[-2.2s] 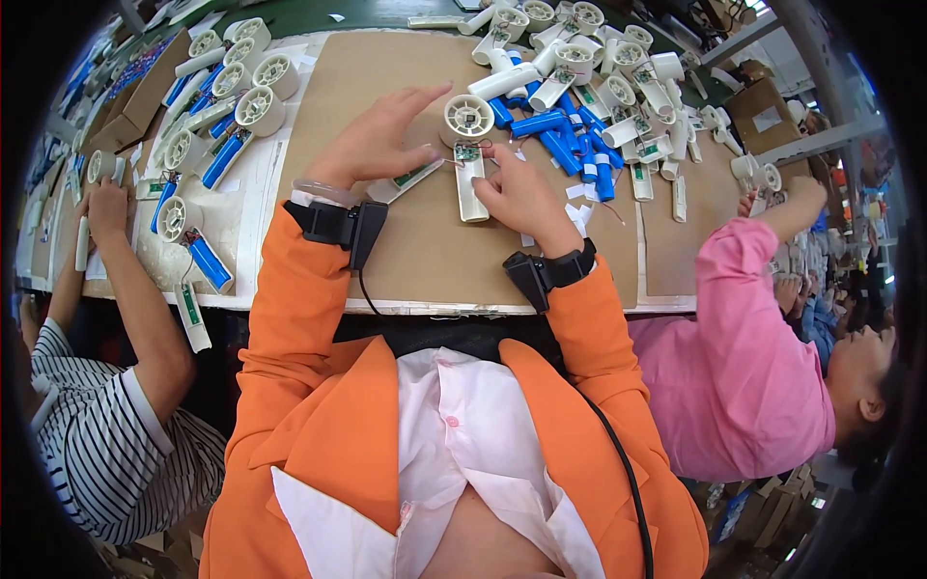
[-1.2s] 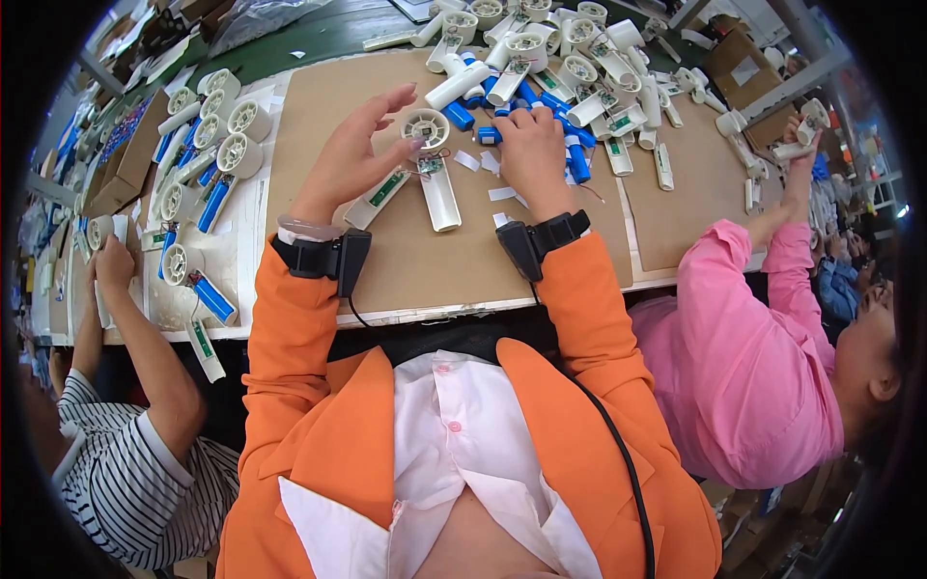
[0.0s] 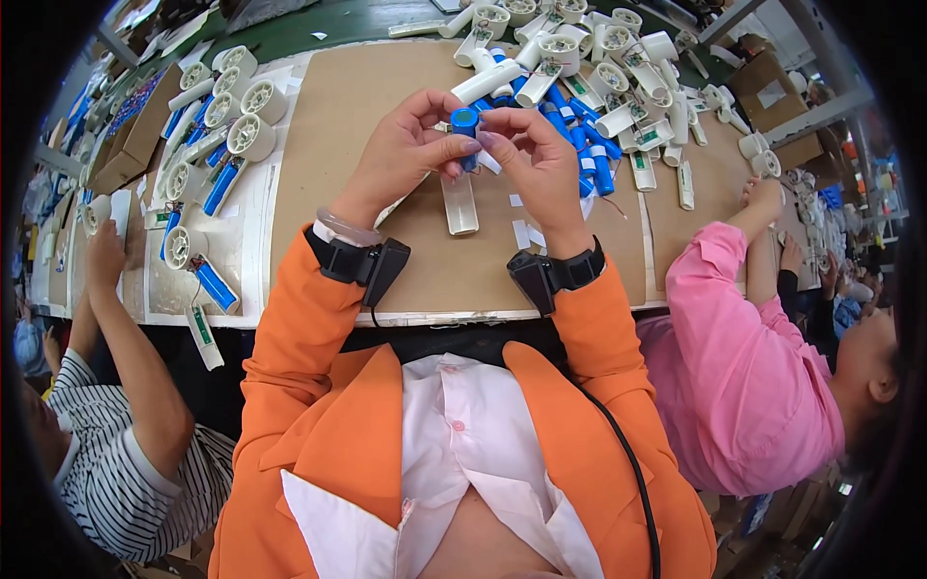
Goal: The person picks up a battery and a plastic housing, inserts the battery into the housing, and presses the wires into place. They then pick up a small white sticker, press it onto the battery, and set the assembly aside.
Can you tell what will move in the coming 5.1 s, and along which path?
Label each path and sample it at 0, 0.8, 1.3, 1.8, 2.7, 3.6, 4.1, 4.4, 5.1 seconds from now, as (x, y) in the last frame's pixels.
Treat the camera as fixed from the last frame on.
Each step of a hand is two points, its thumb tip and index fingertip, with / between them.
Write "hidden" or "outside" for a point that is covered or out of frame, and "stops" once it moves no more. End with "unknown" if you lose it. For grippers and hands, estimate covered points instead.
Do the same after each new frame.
blue battery with wires: (466, 139) (467, 147) (464, 144) (465, 142) (469, 144) (483, 137) (463, 157) (468, 161) (462, 145)
small white sticker: (479, 127) hidden hidden hidden (488, 129) (429, 103) (396, 91) stops
left hand: (469, 140)/(465, 115) (473, 150)/(468, 123) (473, 151)/(465, 122) (473, 152)/(465, 123) (470, 149)/(471, 119) (453, 132)/(451, 116) (445, 109)/(450, 102) (467, 139)/(478, 133) (458, 128)/(481, 113)
right hand: (486, 140)/(483, 118) (487, 138)/(477, 121) (487, 141)/(482, 126) (488, 142)/(484, 130) (502, 127)/(499, 121) (505, 147)/(497, 119) (501, 142)/(485, 123) (495, 146)/(504, 94) (457, 190)/(482, 97)

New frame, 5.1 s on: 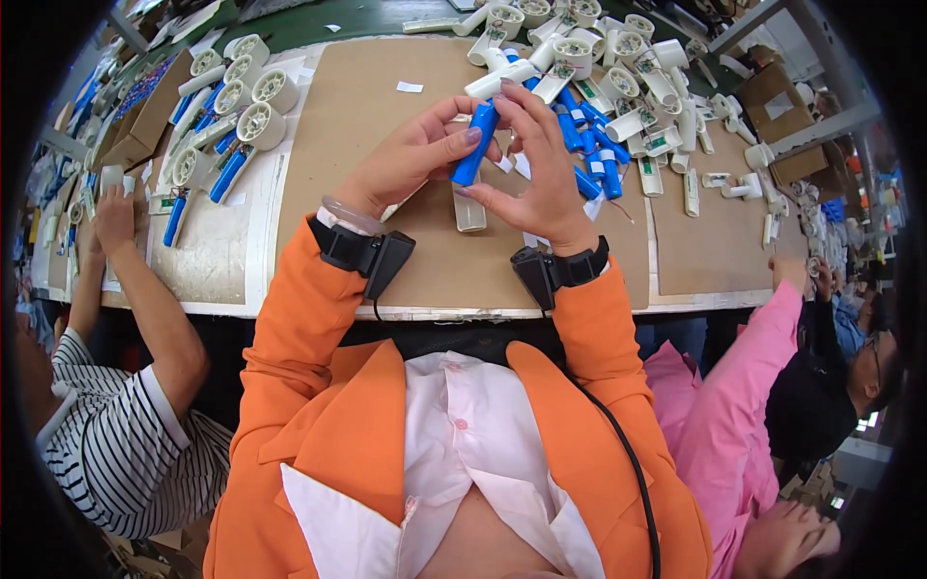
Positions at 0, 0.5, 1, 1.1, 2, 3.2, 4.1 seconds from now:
white plastic fan housing: (468, 203) (468, 203) (468, 203) (468, 203) (468, 203) (449, 176) (459, 172)
blue battery with wires: (475, 143) (478, 147) (475, 146) (467, 141) (479, 148) (482, 196) (481, 199)
left hand: (472, 127)/(495, 113) (479, 130)/(499, 115) (479, 133)/(496, 118) (463, 125)/(490, 109) (481, 132)/(504, 108) (460, 166)/(481, 108) (459, 184)/(483, 110)
right hand: (468, 188)/(498, 97) (471, 190)/(501, 102) (480, 191)/(535, 94) (476, 196)/(523, 94) (474, 183)/(495, 119) (494, 231)/(479, 163) (490, 231)/(478, 162)

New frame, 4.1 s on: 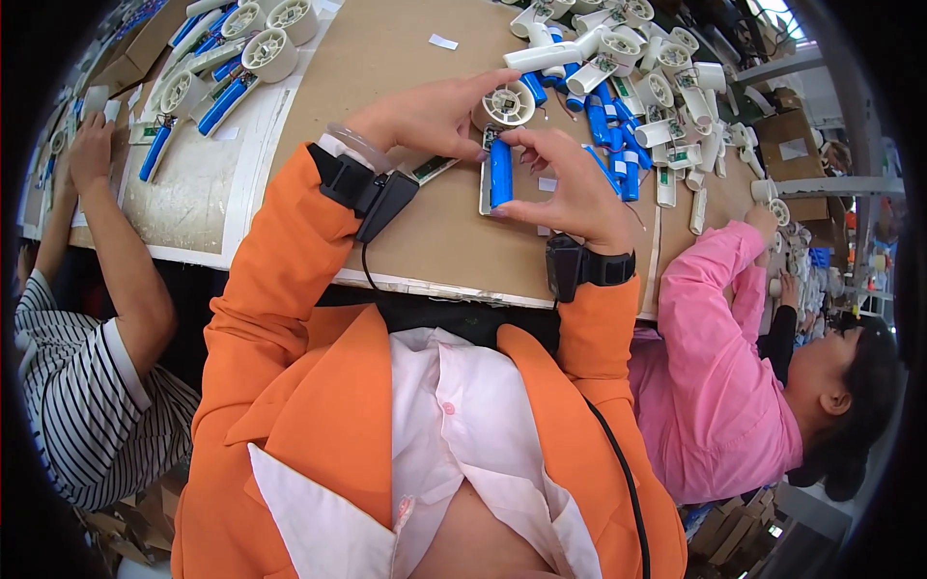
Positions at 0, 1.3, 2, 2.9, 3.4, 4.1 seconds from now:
left hand: (480, 154)/(520, 83) (498, 155)/(514, 74) (505, 150)/(512, 74) unknown
right hand: (504, 209)/(506, 135) (496, 207)/(502, 146) (517, 156)/(534, 117) (517, 160)/(520, 154) (522, 150)/(524, 146) (515, 141)/(518, 133)

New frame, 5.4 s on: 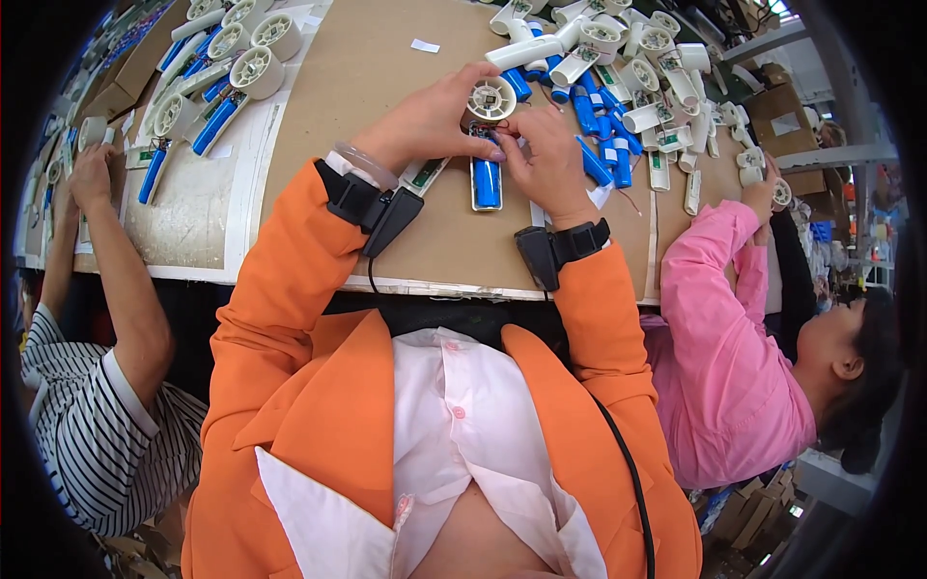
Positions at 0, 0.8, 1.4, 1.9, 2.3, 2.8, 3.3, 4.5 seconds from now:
white plastic fan housing: (487, 136) (489, 136) (490, 137) (489, 135) (487, 133) (485, 134) (500, 135) (278, 92)
blue battery with wires: (487, 177) (487, 176) (489, 176) (489, 174) (487, 173) (484, 174) (503, 175) (253, 127)
left hand: (495, 156)/(494, 76) (494, 156)/(493, 76) (493, 158)/(492, 79) (492, 148)/(496, 70) (495, 157)/(492, 76) (496, 146)/(495, 75) (495, 115)/(471, 56) (372, 66)/(374, 15)

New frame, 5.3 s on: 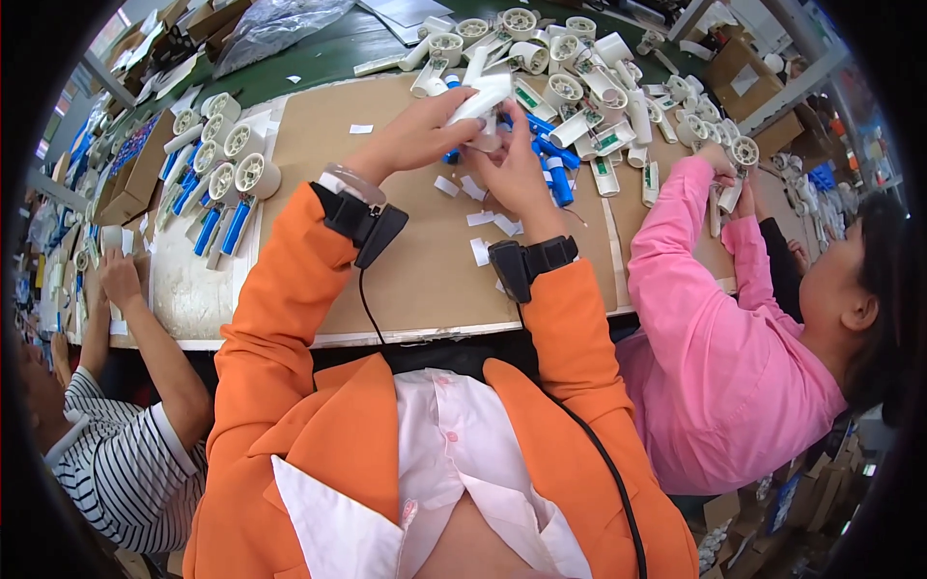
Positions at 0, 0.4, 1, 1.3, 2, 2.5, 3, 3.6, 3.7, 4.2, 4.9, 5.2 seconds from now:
white plastic fan housing: (485, 113) (419, 181) (396, 203) (391, 199) (400, 208) (388, 206) stops
blue battery with wires: (450, 151) (450, 151) (450, 151) (450, 151) (436, 139) (449, 138) (406, 147) stops
left hand: (476, 123)/(480, 100) (386, 180)/(414, 165) (362, 202)/(385, 194) (361, 193)/(372, 154) (422, 209)/(416, 150) (401, 140)/(387, 121) (404, 130)/(425, 149) (412, 134)/(419, 143) (413, 135)/(421, 146) (407, 129)/(412, 141) stops
right hand: (471, 146)/(498, 109) (437, 185)/(429, 163) (426, 204)/(410, 178) (429, 194)/(406, 171) (454, 162)/(444, 145) (465, 146)/(475, 139) (454, 150)/(458, 131) (431, 175)/(427, 153) (436, 174)/(429, 156) (435, 173)/(431, 165) (441, 164)/(437, 158) (437, 171)/(433, 162)

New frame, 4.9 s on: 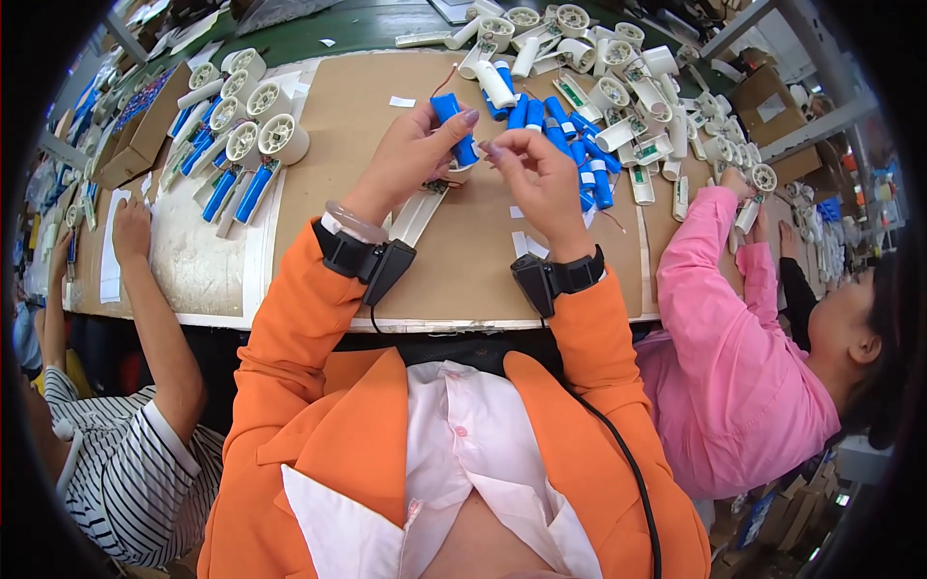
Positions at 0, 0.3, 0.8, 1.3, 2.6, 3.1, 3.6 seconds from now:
blue battery with wires: (455, 130) (457, 128) (454, 130) (444, 135) (465, 127) (484, 160) (484, 162)
left hand: (470, 111)/(472, 121) (474, 111)/(466, 120) (471, 114)/(469, 124) (453, 118)/(453, 127) (452, 120)/(464, 92) (471, 141)/(492, 100) (482, 143)/(493, 99)
right hand: (496, 151)/(492, 144) (491, 157)/(488, 147) (493, 154)/(493, 148) (480, 159)/(481, 157) (516, 150)/(518, 126) (478, 217)/(501, 118) (471, 214)/(505, 117)

